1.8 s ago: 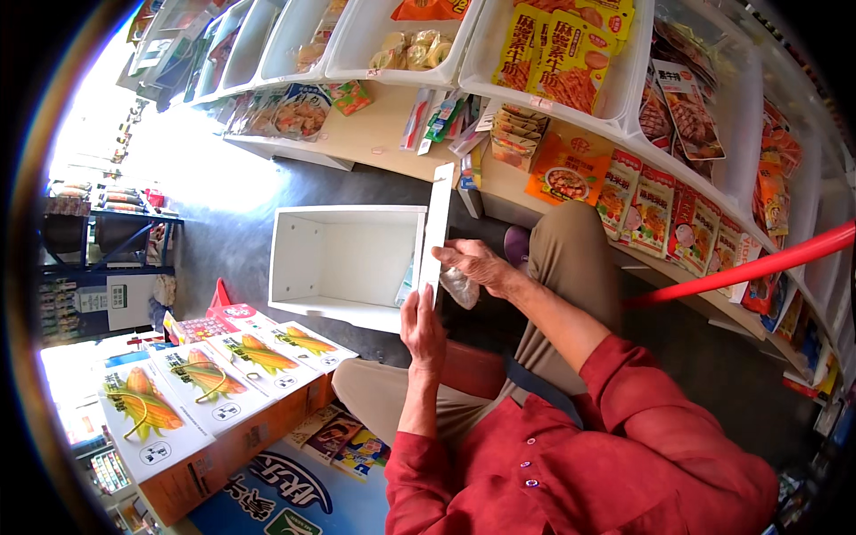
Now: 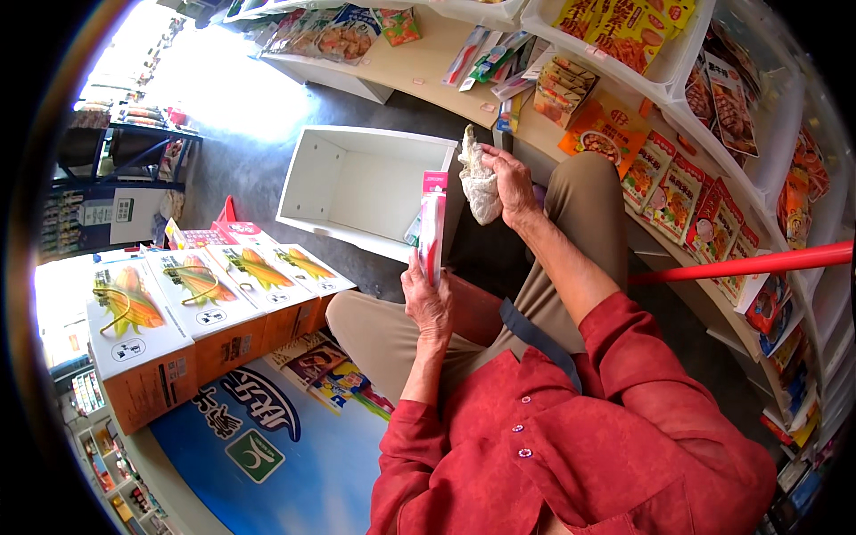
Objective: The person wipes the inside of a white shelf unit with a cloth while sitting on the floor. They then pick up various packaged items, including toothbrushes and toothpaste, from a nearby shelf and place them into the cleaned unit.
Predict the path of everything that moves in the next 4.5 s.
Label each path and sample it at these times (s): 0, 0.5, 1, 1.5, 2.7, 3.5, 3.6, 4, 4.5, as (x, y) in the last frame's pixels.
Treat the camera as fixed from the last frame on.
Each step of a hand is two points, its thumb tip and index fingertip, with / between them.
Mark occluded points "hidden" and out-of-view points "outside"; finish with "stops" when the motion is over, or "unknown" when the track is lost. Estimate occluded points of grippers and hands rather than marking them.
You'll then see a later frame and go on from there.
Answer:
white cleaning cloth: (477, 181) (444, 169) (483, 177) (421, 248) (456, 294) (468, 211) (463, 214) (430, 271) (481, 190)
pink toothbrush pack: (432, 227) (455, 253) (453, 266) (428, 260) (392, 252) (422, 257) (424, 260) (435, 266) (431, 257)
left hand: (441, 273)/(410, 248) (457, 261)/(458, 243) (436, 283)/(459, 289) (418, 266)/(437, 256) (383, 257)/(403, 246) (428, 267)/(446, 249) (431, 269)/(450, 252) (428, 276)/(445, 287) (433, 275)/(475, 258)
right hand: (486, 157)/(475, 149) (454, 187)/(448, 170) (481, 164)/(483, 162) (443, 285)/(435, 263) (473, 283)/(466, 286) (468, 182)/(459, 177) (460, 193)/(450, 185) (441, 287)/(439, 282) (478, 168)/(472, 162)

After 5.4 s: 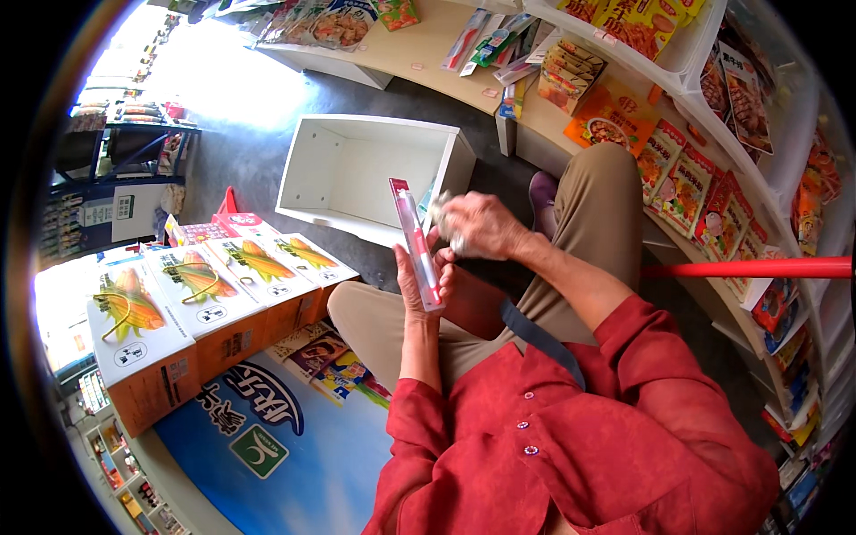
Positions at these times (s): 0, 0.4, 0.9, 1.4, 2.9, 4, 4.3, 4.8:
white cleaning cloth: (445, 221) (451, 258) (452, 230) (461, 226) (463, 218) (460, 269) (395, 253) (447, 208)
pink toothbrush pack: (417, 245) (400, 204) (418, 199) stops
pink toothbrush pack: hidden hidden hidden hidden (448, 163) (381, 289) (431, 307) (431, 302)
left hand: (391, 247)/(438, 229) (413, 222)/(407, 237) (417, 211)/(400, 203) (470, 127)/(465, 119) (419, 232)/(427, 230) (359, 276)/(372, 265) (425, 282)/(428, 268) (415, 281)/(425, 268)
right hand: (452, 228)/(449, 219) (463, 268)/(467, 268) (463, 245)/(460, 242) (468, 243)/(470, 235) (441, 173)/(432, 180) (420, 252)/(432, 253) (409, 266)/(402, 258) (430, 188)/(432, 188)

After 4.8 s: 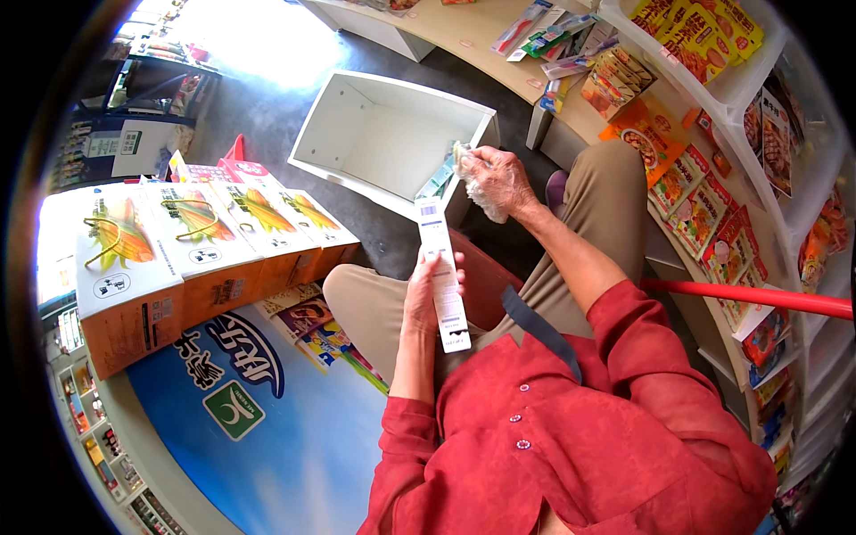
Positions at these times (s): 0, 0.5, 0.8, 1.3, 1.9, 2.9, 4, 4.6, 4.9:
white cleaning cloth: (477, 183) (477, 201) (434, 205) (470, 193) (456, 174) (438, 224) (442, 217) (483, 172) (443, 196)
pink toothbrush pack: (443, 276) (449, 285) (457, 268) (437, 260) (453, 288) (438, 242) (418, 227) (447, 258) (446, 258)
left hand: (431, 251)/(442, 241) (439, 255)/(461, 253) (423, 223)/(452, 223) (438, 250)/(443, 233) (441, 282)/(461, 279) (419, 239)/(445, 233) (398, 213)/(421, 201) (432, 255)/(454, 243) (426, 247)/(455, 247)
right hand: (466, 159)/(465, 161) (465, 179)/(470, 169) (441, 231)/(436, 218) (469, 163)/(465, 156) (464, 161)/(448, 145) (435, 223)/(425, 205) (439, 200)/(434, 194) (485, 152)/(491, 143) (446, 200)/(445, 186)

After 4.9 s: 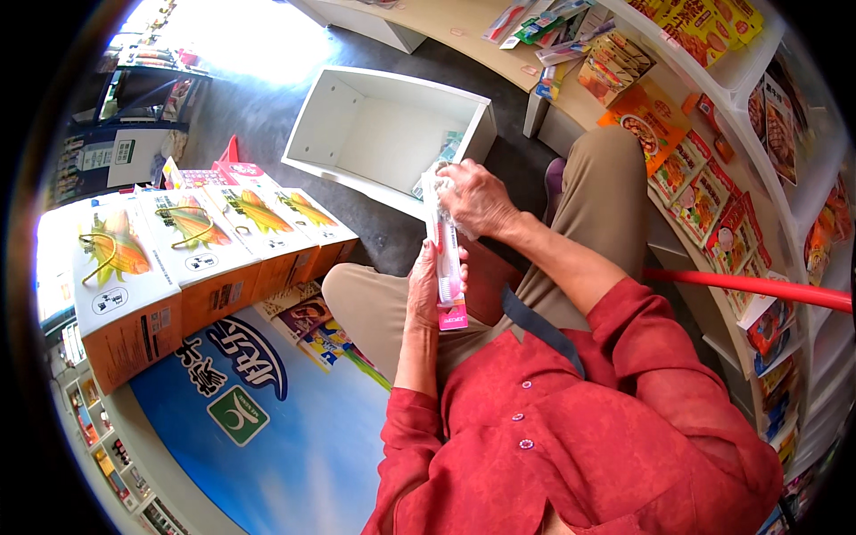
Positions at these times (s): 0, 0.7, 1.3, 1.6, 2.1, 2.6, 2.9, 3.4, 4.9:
white cleaning cloth: (439, 190) (479, 156) (459, 193) (419, 251) (451, 223) (448, 213) (456, 207) (461, 208) (484, 187)
pink toothbrush pack: (444, 253) (440, 225) (418, 212) (404, 202) (405, 183) (424, 163) hidden hidden hidden
left hand: (423, 243)/(453, 242) (412, 219)/(449, 218) (386, 208)/(419, 197) (384, 200)/(419, 197) (406, 207)/(402, 205) (425, 174)/(404, 156) (429, 211)/(425, 212) (415, 204)/(420, 198) (519, 70)/(503, 46)
right hand: (442, 194)/(441, 180) (485, 134)/(488, 127) (459, 165)/(449, 165) (437, 266)/(420, 254) (462, 236)/(462, 225) (460, 225)/(462, 217) (467, 220)/(469, 212) (473, 221)/(473, 214) (486, 208)/(486, 199)

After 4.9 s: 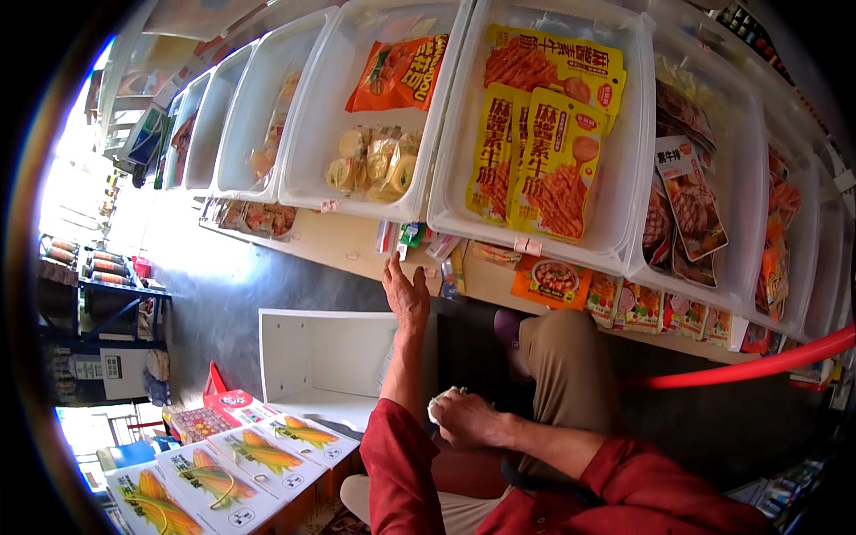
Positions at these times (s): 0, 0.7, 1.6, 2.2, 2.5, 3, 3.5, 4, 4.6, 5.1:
white cleaning cloth: (437, 407) (437, 399) (401, 436) (410, 393) (418, 405) (417, 416) (401, 417) (410, 407) (403, 419) (436, 491)
green toothbrush pack: (411, 234) hidden (397, 393) (425, 465) (423, 486) (413, 490) (408, 493) (415, 480) (386, 483) (384, 481)
left hand: (420, 270)/(396, 252) (446, 238)/(426, 229) (389, 428)/(403, 411) (419, 480)/(435, 464) (415, 501)/(436, 491) (407, 495)/(429, 487) (405, 495)/(426, 487) (403, 487)/(432, 480) (379, 466)/(410, 440) (376, 454)/(390, 439)
right hand: (446, 424)/(443, 415) (444, 422)/(444, 410) (409, 449)/(393, 430) (405, 397)/(403, 378) (406, 397)/(409, 379) (397, 410)/(397, 402) (385, 417)/(383, 402) (402, 405)/(389, 382) (402, 421)/(385, 393) (444, 489)/(416, 486)

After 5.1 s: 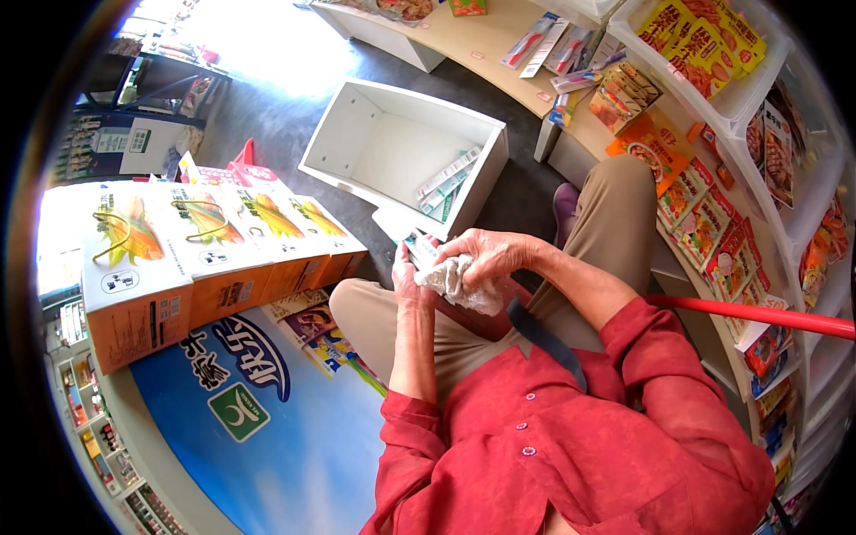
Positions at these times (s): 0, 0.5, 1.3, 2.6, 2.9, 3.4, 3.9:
white cleaning cloth: (459, 282) (439, 208) (473, 254) (490, 215) (457, 216) (498, 207) (484, 230)
green toothbrush pack: (413, 243) (466, 279) (450, 278) (449, 285) (446, 280) (453, 271) (435, 265)
left hand: (399, 240)/(422, 230) (459, 255)/(470, 251) (429, 260)/(459, 262) (442, 273)/(459, 278) (461, 276)/(458, 259) (463, 265)/(463, 253) (415, 245)/(438, 234)
right hand: (470, 282)/(439, 269) (443, 233)/(436, 212) (459, 228)/(452, 206) (486, 204)/(483, 194) (475, 230)/(463, 226) (500, 218)/(496, 210) (479, 211)/(471, 198)

